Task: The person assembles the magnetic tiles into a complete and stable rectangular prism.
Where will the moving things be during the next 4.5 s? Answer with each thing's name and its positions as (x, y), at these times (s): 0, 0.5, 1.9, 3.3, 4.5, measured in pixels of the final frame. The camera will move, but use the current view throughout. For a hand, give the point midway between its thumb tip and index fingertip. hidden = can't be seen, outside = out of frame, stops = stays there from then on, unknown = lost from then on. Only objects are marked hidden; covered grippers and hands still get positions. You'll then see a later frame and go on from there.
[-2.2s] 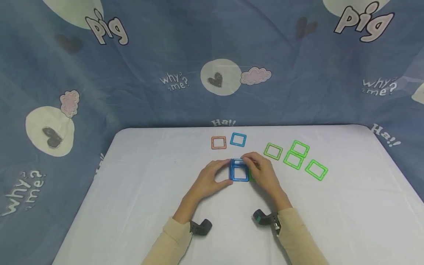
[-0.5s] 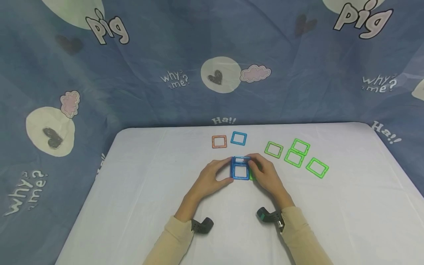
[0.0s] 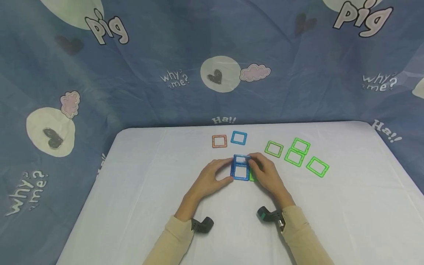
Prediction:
right hand: (241, 158) (241, 159) (240, 160) (260, 155) (288, 150)

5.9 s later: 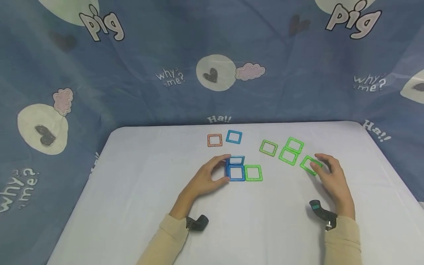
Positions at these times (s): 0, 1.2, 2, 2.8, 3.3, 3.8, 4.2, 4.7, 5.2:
green square magnetic tile: (311, 166) (310, 165) (311, 161) (299, 162) (292, 162) (289, 162) (285, 162) (278, 161) (273, 160)
right hand: (307, 158) (299, 165) (311, 159) (297, 159) (292, 159) (287, 159) (284, 159) (277, 158) (271, 156)

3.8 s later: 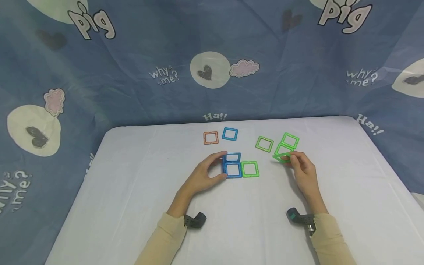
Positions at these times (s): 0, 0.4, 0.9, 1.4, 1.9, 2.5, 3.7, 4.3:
green square magnetic tile: (284, 158) (280, 158) (274, 157) (268, 156) (262, 155) (260, 157) (256, 158) (256, 156)
right hand: (282, 155) (279, 155) (272, 154) (267, 153) (260, 151) stops

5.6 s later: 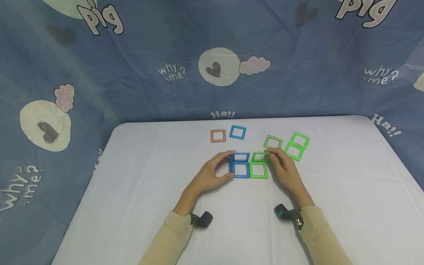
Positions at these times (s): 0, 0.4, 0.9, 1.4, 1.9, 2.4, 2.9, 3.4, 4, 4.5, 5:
right hand: (260, 152) (259, 154) (259, 153) (258, 153) (258, 154) (258, 154) (258, 155) (259, 155) (259, 155) (272, 152) (289, 155)

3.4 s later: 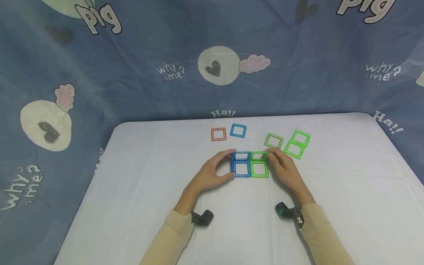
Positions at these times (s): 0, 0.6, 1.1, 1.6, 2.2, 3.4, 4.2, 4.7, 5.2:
right hand: (259, 153) (259, 153) (272, 150) (289, 154) (285, 152) (286, 149) (294, 147) stops

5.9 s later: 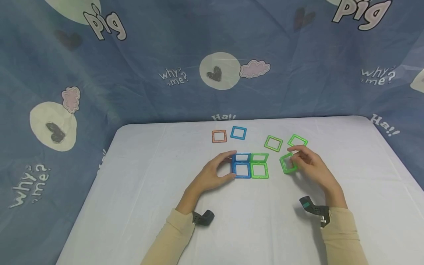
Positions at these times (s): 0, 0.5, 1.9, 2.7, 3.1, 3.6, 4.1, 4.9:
green square magnetic tile: (289, 163) (285, 165) (278, 167) (273, 166) stops
right hand: (283, 153) (278, 156) (269, 157) (266, 156) stops

